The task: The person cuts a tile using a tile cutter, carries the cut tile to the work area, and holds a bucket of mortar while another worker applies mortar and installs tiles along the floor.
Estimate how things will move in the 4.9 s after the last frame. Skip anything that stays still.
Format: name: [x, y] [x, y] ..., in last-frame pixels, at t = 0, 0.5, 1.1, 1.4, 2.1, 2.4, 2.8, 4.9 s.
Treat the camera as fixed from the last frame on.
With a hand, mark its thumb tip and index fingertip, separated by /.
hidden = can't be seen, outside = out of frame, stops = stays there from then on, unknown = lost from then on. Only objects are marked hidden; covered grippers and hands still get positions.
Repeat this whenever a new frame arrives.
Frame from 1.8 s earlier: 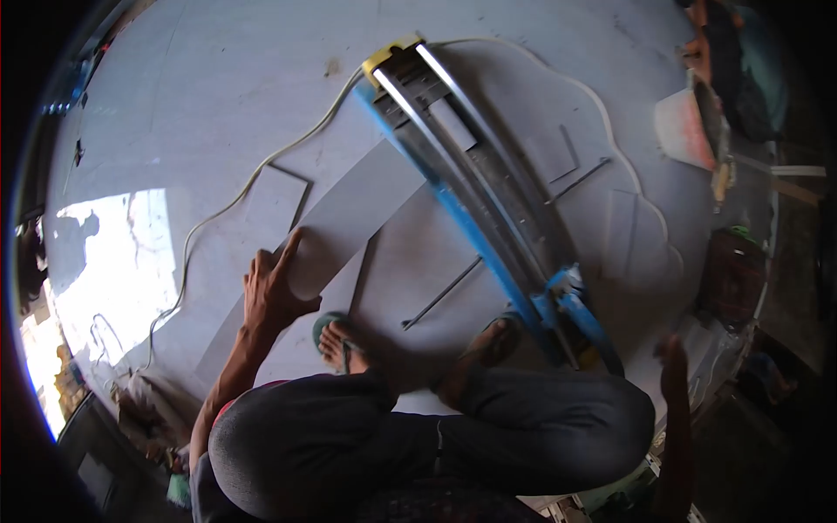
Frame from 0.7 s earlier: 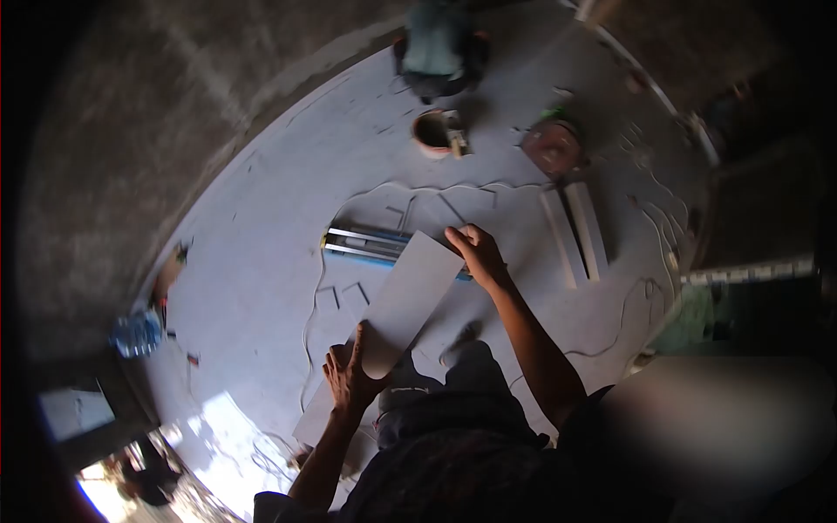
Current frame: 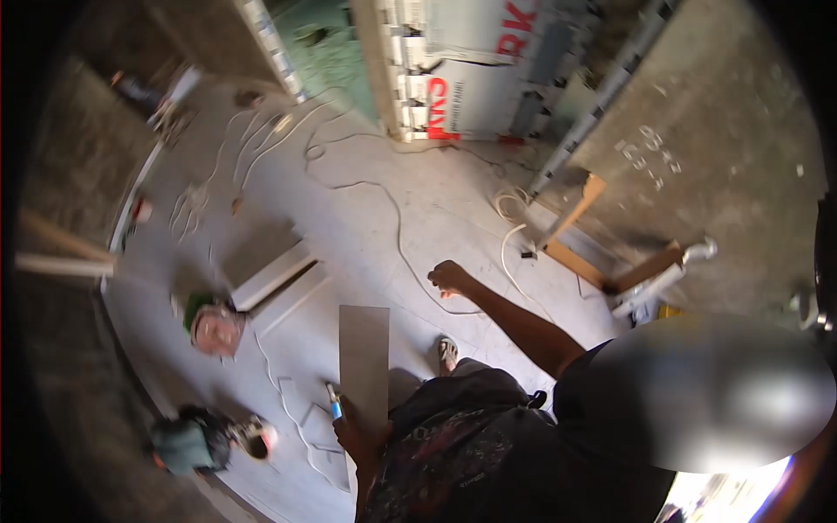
long light grey cut tile: [365, 386] [388, 144] [509, 69] [574, 60] [631, 73] [659, 93] [675, 127] [747, 129]
left hand: [390, 423]/[342, 398] [383, 182]/[355, 142] [445, 73]/[447, 54] [358, 110]/[347, 118] [490, 49]/[486, 51] [555, 50]/[551, 52] [569, 72]/[566, 75] [744, 120]/[742, 121]
right hand: [426, 278]/[432, 283] [378, 176]/[382, 164] [496, 69]/[503, 72] [563, 55]/[568, 63] [623, 68]/[623, 78] [652, 87]/[650, 96] [676, 124]/[673, 131] [747, 155]/[742, 156]

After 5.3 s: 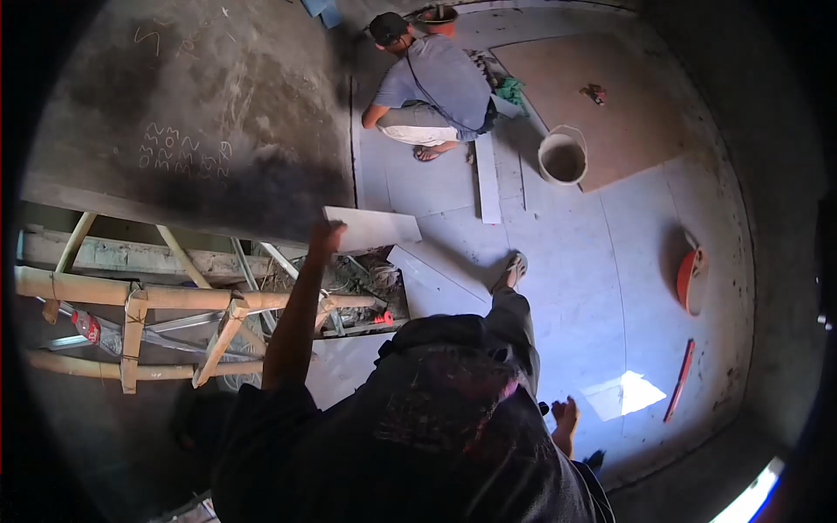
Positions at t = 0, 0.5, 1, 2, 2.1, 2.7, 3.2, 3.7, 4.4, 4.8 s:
long light grey cut tile: [371, 228] [335, 151] [341, 141] [345, 128] [345, 129] [333, 120] [332, 122] [368, 52] stops
left hand: [346, 223]/[343, 229] [303, 137]/[296, 139] [326, 136]/[317, 138] [337, 126]/[328, 130] [338, 126]/[328, 131] [314, 115]/[314, 118] [317, 120]/[317, 123] [451, 176]/[444, 181] [598, 182]/[588, 185] [700, 137]/[693, 141]
right hand: [572, 395]/[565, 401] [625, 213]/[617, 215] [523, 295]/[520, 303] [494, 216]/[493, 230] [493, 212]/[493, 227] [476, 196]/[476, 209] [495, 212]/[495, 226] [519, 286]/[512, 293] [646, 285]/[639, 292] [698, 263]/[692, 268]

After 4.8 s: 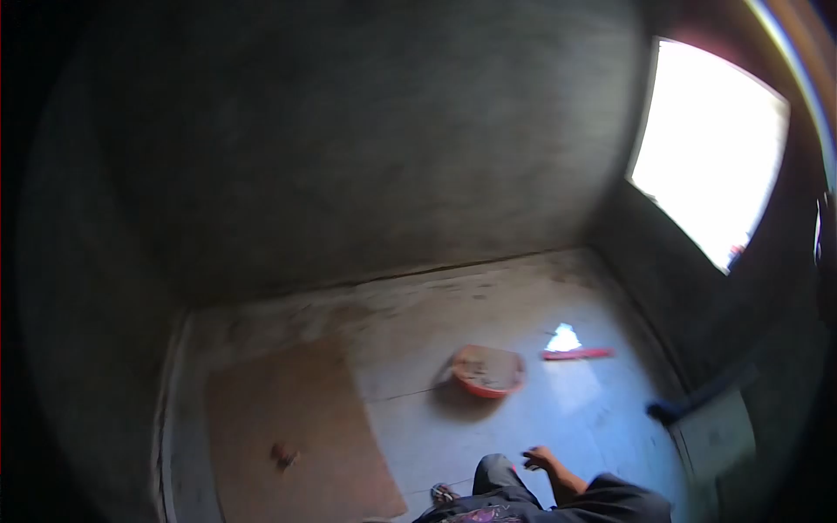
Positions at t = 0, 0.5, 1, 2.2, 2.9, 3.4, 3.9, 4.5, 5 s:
left hand: [367, 443]/[370, 449] [359, 509]/[372, 513] [331, 470]/[345, 470] [161, 438]/[170, 438] [174, 472]/[180, 470] [146, 487]/[152, 487] [156, 451]/[159, 454] [131, 466]/[135, 465] [134, 464]/[140, 464]
right hand: [520, 459]/[523, 460] [434, 369]/[437, 373] [215, 313]/[217, 316] [168, 357]/[171, 353] [140, 446]/[142, 444] [131, 467]/[132, 465] [122, 457]/[123, 457] [120, 470]/[123, 469] [122, 469]/[124, 469]

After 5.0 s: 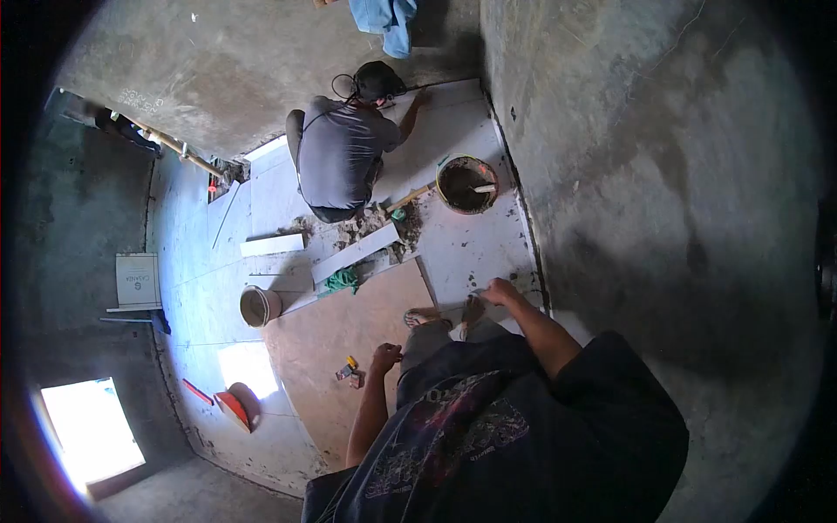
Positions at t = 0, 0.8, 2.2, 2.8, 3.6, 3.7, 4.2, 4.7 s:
left hand: [400, 346]/[398, 349] [400, 351]/[399, 354] [407, 348]/[404, 352] [406, 351]/[404, 353] [379, 352]/[377, 351] [374, 356]/[372, 356] [285, 403]/[292, 396] [287, 397]/[295, 391]
right hand: [482, 295]/[490, 295] [469, 299]/[477, 302] [484, 299]/[491, 301] [478, 296]/[488, 300] [469, 289]/[477, 289] [462, 289]/[469, 293] [307, 366]/[317, 359] [310, 402]/[317, 398]

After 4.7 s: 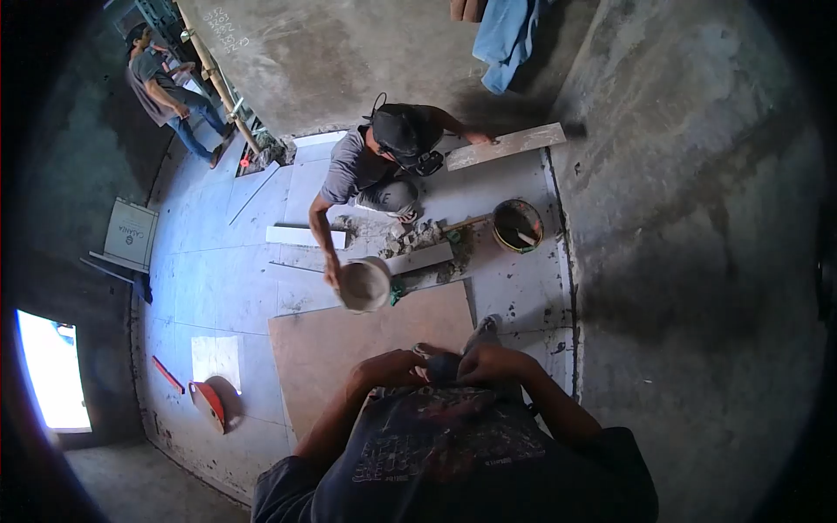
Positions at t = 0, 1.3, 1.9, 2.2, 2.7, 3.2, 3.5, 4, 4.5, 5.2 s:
left hand: [422, 380]/[429, 374] [401, 496]/[434, 492] [426, 512]/[445, 505] [423, 500]/[425, 485] [433, 479]/[437, 464] [450, 424]/[448, 428] [576, 417]/[568, 437] [616, 418]/[613, 416] [458, 415]/[449, 414] [410, 330]/[404, 327]
right hand: [466, 382]/[466, 379] [539, 367]/[542, 371] [487, 345]/[495, 344] [467, 352]/[474, 349] [471, 355]/[478, 354] [453, 356]/[461, 353] [458, 360]/[463, 358] [565, 383]/[570, 381] [526, 343]/[527, 347] [496, 336]/[498, 333]

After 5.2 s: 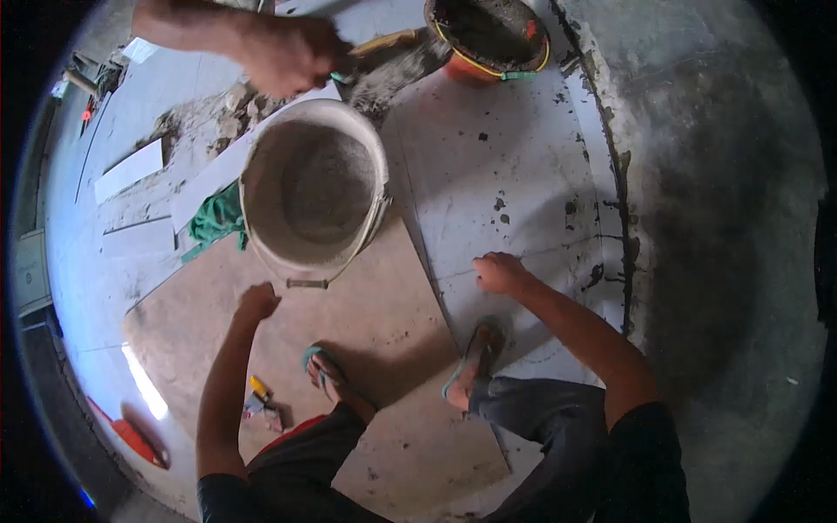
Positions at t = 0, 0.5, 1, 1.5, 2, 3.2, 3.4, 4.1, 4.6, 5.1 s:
left hand: [281, 300]/[270, 294] [297, 301]/[286, 289] [323, 310]/[314, 295] [294, 293]/[287, 276] [318, 300]/[316, 276] stops
right hand: [482, 280]/[485, 271] [491, 280]/[495, 273] [450, 265]/[452, 253] [461, 263]/[461, 253] stops

